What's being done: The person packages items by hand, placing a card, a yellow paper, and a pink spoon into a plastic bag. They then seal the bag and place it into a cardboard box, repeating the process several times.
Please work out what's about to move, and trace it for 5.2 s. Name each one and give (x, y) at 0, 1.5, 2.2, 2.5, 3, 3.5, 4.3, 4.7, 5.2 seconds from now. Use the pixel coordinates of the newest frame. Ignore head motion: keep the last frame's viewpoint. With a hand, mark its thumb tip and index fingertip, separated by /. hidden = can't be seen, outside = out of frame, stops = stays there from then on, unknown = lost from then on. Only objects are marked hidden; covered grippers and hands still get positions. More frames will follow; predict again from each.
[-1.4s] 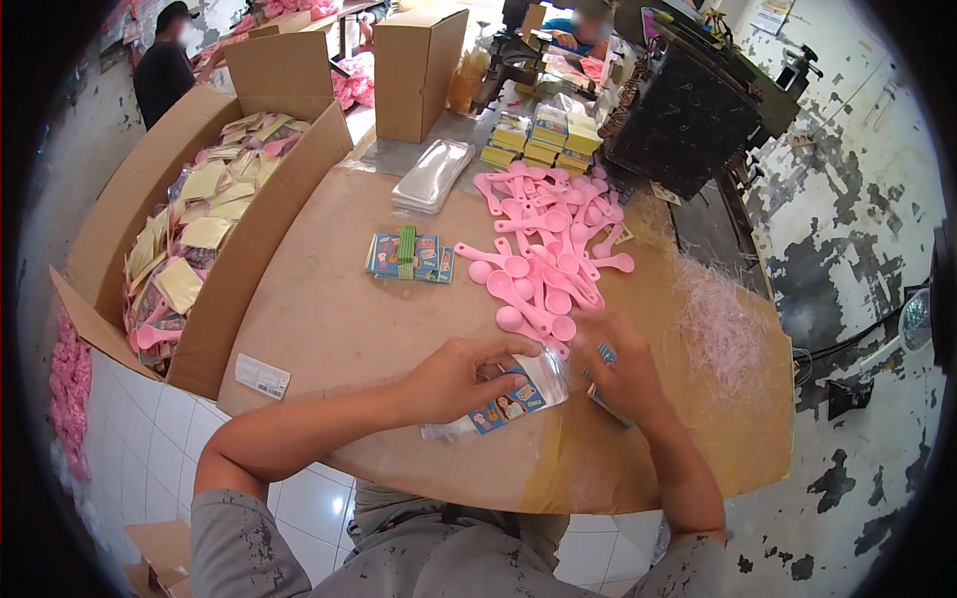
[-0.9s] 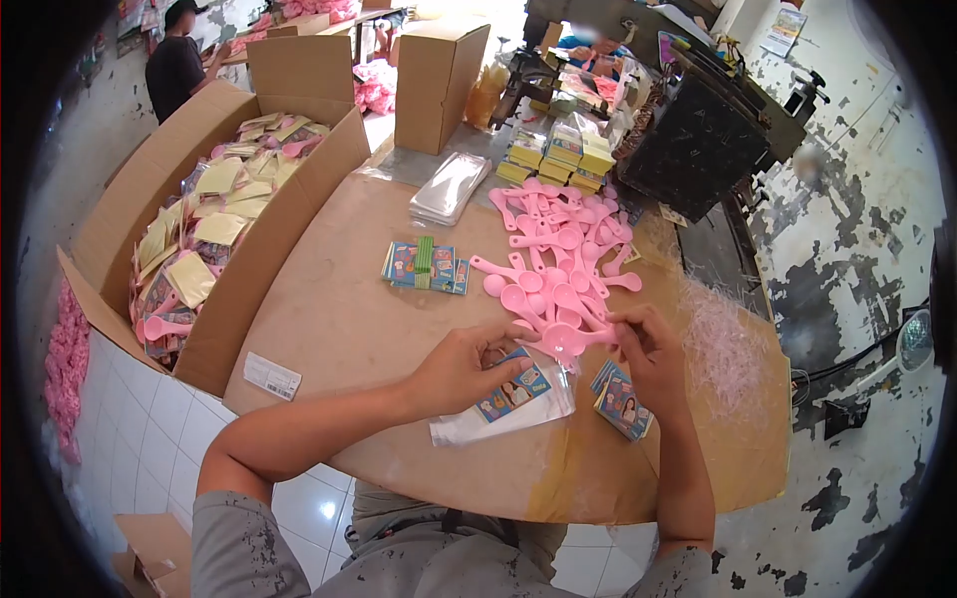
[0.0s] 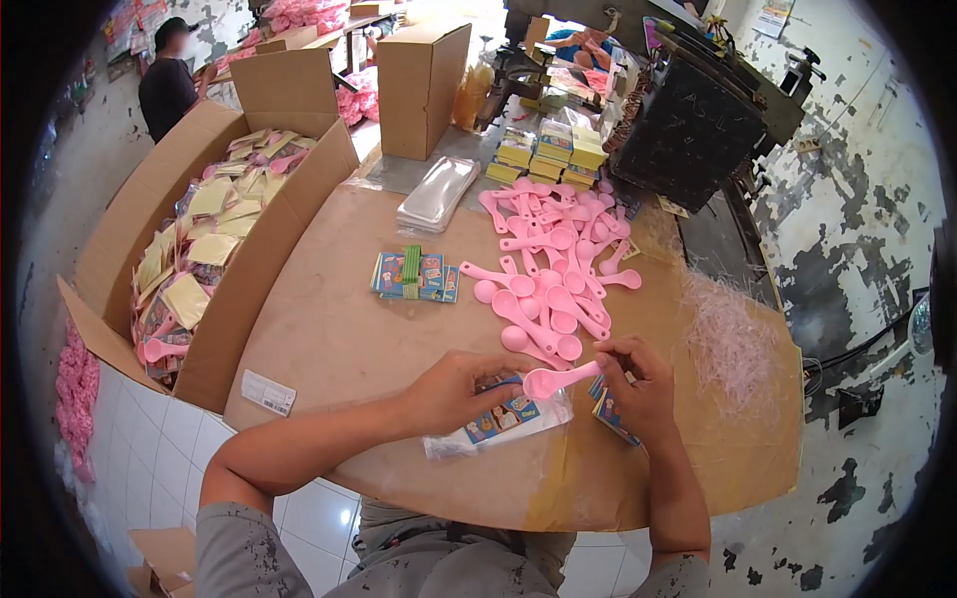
clear plastic bag with printed card: (505, 410) (532, 428) (525, 426) (505, 432) (513, 424) (517, 408) (519, 413) (521, 411) (523, 406)
pink plastic spoon: (561, 378) (535, 443) (548, 420) (541, 423) (542, 407) (542, 388) hidden hidden (539, 394)
thin adhesive liner strip: hidden hidden hidden (531, 384) (632, 379) (746, 356) (738, 329) hidden hidden
left hand: (521, 392)/(535, 368) (525, 393)/(540, 356) (527, 411)/(550, 387) (516, 398)/(535, 360) (521, 393)/(535, 353) (519, 377)/(534, 370) (521, 381)/(539, 376) (523, 379)/(536, 374) (519, 371)/(536, 367)
right hand: (600, 358)/(599, 348) (566, 414)/(573, 401) (562, 385)/(565, 368) (548, 380)/(544, 355) (652, 357)/(654, 361) (753, 369)/(750, 344) (741, 332)/(745, 314) (746, 345)/(750, 322) (548, 393)/(541, 369)

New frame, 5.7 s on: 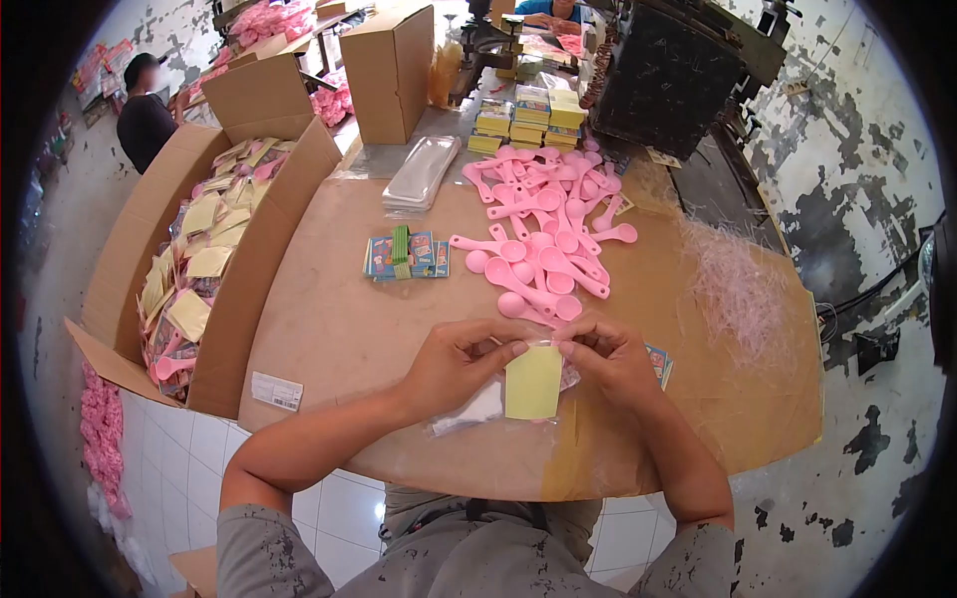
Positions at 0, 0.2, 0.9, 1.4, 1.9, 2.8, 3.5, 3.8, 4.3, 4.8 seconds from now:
left hand: (519, 350)/(527, 337) (514, 353)/(520, 337) (508, 340)/(521, 338) (514, 347)/(522, 338) (509, 336)/(521, 322) (301, 357)/(283, 316) (335, 425)/(329, 409) (335, 422)/(329, 408) (348, 416)/(339, 401) (510, 360)/(512, 330)
right hand: (563, 349)/(556, 340) (566, 350)/(559, 339) (575, 349)/(562, 340) (568, 357)/(558, 342) (559, 370)/(550, 331) (555, 367)/(552, 336) (671, 364)/(669, 347) (665, 368)/(663, 352) (662, 375)/(664, 355) (664, 367)/(672, 348)

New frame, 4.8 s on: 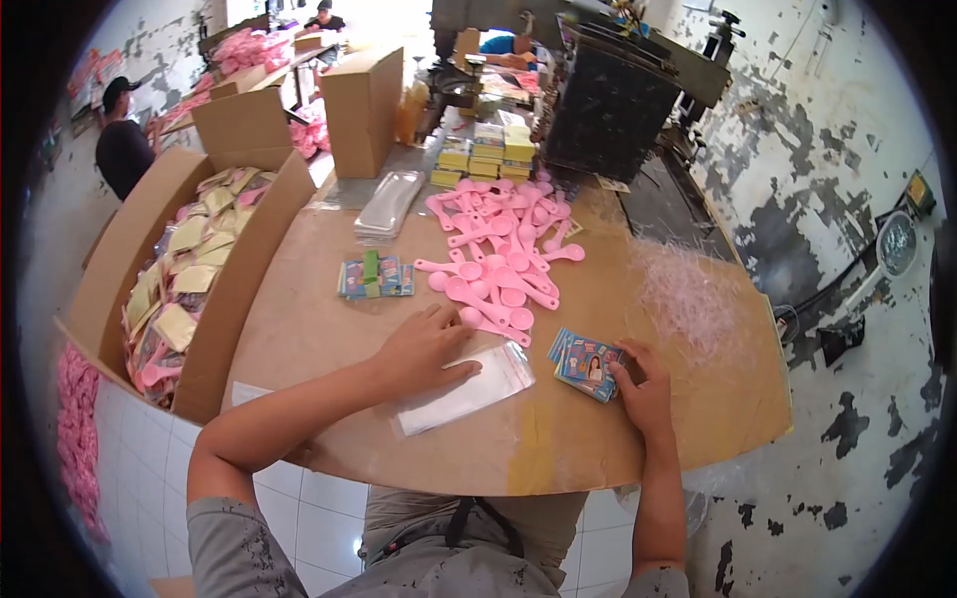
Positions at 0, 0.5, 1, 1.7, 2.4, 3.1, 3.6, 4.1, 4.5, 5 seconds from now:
clear plastic bag: (467, 389) (462, 380) (460, 373) (476, 376) (462, 369) (468, 378) (484, 395) (492, 374) (480, 393) (473, 404)
blue printed card with yellow back: (589, 366) (556, 349) (534, 340) (512, 366) (466, 376) (467, 386) (490, 405) (500, 387) (488, 408) (480, 417)
pink plastic spoon: hidden hidden hidden hidden (525, 283) (496, 335) (477, 400) (470, 413) (465, 423) (458, 437)
left hand: (470, 364)/(470, 337) (465, 354)/(466, 342) (471, 346)/(472, 322) (482, 371)/(491, 331) (468, 349)/(476, 320) (475, 353)/(491, 335) (478, 369)/(498, 335) (476, 372)/(494, 344) (472, 369)/(489, 336) (471, 376)/(483, 328)
right hand: (614, 366)/(620, 349) (577, 334)/(576, 323) (554, 328)/(553, 312) (534, 342)/(540, 332) (530, 294)/(534, 281) (520, 339)/(510, 293) (500, 376)/(492, 360) (504, 350)/(498, 331) (497, 343)/(495, 327) (488, 353)/(492, 330)

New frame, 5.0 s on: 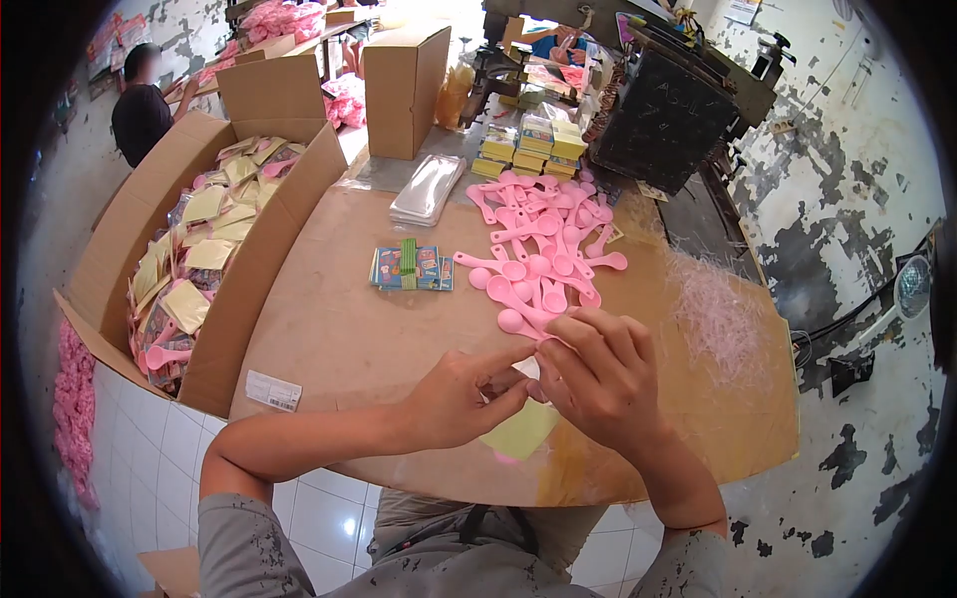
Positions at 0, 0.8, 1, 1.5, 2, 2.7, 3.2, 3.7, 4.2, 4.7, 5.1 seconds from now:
clear plastic bag: (522, 419) (532, 397) (532, 397) (538, 383) (542, 385) (545, 365) (282, 126) hidden hidden hidden hidden
blue printed card with yellow back: (520, 429) (530, 404) (532, 401) (538, 385) (542, 385) (545, 365) (282, 126) hidden hidden hidden hidden
pink plastic spoon: (507, 454) (531, 436) (533, 432) (538, 416) (545, 418) hidden hidden hidden hidden hidden hidden
clear plastic bag: hidden hidden hidden hidden hidden hidden (506, 391) (525, 372) (486, 366) (485, 366) (484, 388)
blue printed card with yellow back: (624, 382) (624, 382) (624, 382) (624, 382) (624, 382) (624, 382) (624, 382) (623, 378) (601, 349) (609, 346) (572, 332)
stack of blue printed cards: (619, 376) (619, 376) (619, 376) (619, 376) (619, 376) (619, 376) (619, 376) (624, 372) (607, 349) (612, 353) (608, 341)
stack of clear plastic bags: (502, 403) (502, 403) (502, 403) (502, 403) (502, 403) (502, 403) (502, 403) (523, 374) (490, 368) (493, 366) (472, 346)
thin adhesive liner strip: (538, 354) (743, 316) hidden hidden hidden hidden hidden hidden hidden hidden hidden
left hand: (524, 390)/(541, 340) (523, 362)/(533, 331) (525, 355)/(533, 335) (522, 355)/(533, 338) (518, 361)/(530, 349) (533, 355)/(535, 344) (417, 243)/(428, 230) (510, 403)/(524, 336) (491, 361)/(492, 319) (490, 343)/(489, 331) (505, 353)/(507, 334)
right hand: (547, 368)/(556, 346) (751, 319)/(752, 292) (694, 327)/(691, 304) (565, 361)/(556, 349) (576, 363)/(564, 353) (568, 378)/(560, 346) (638, 372)/(639, 342) (626, 413)/(633, 346) (603, 377)/(613, 331) (625, 339)/(627, 324) (586, 330)/(587, 310)

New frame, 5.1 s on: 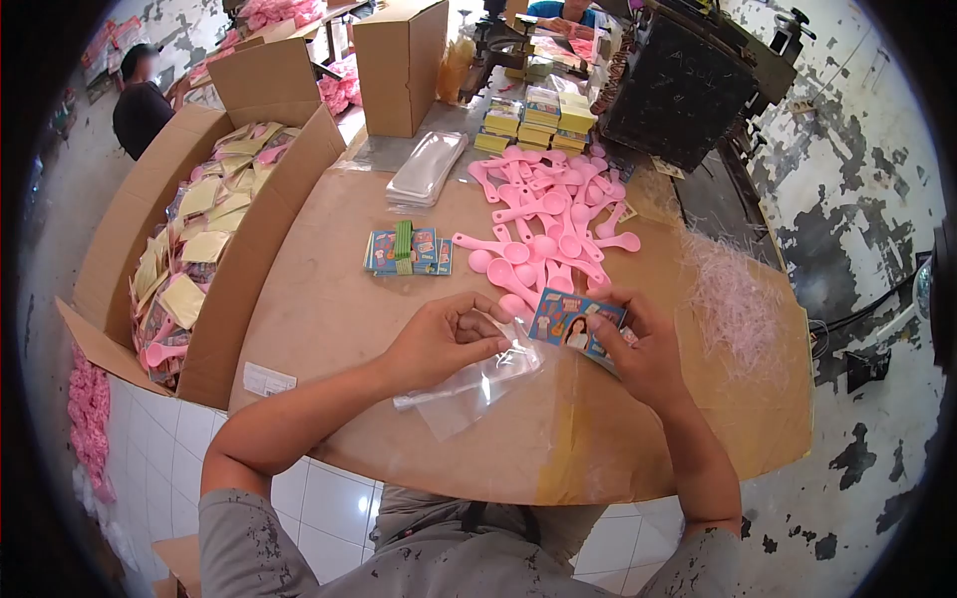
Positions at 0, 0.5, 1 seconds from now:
clear plastic bag: (478, 383) (485, 382) (502, 370)
blue printed card with yellow back: (576, 323) (541, 360) (514, 366)
left hand: (501, 344)/(506, 323) (512, 360)/(516, 331) (510, 354)/(516, 324)
right hand: (591, 321)/(592, 299) (554, 356)/(555, 321) (547, 367)/(547, 340)

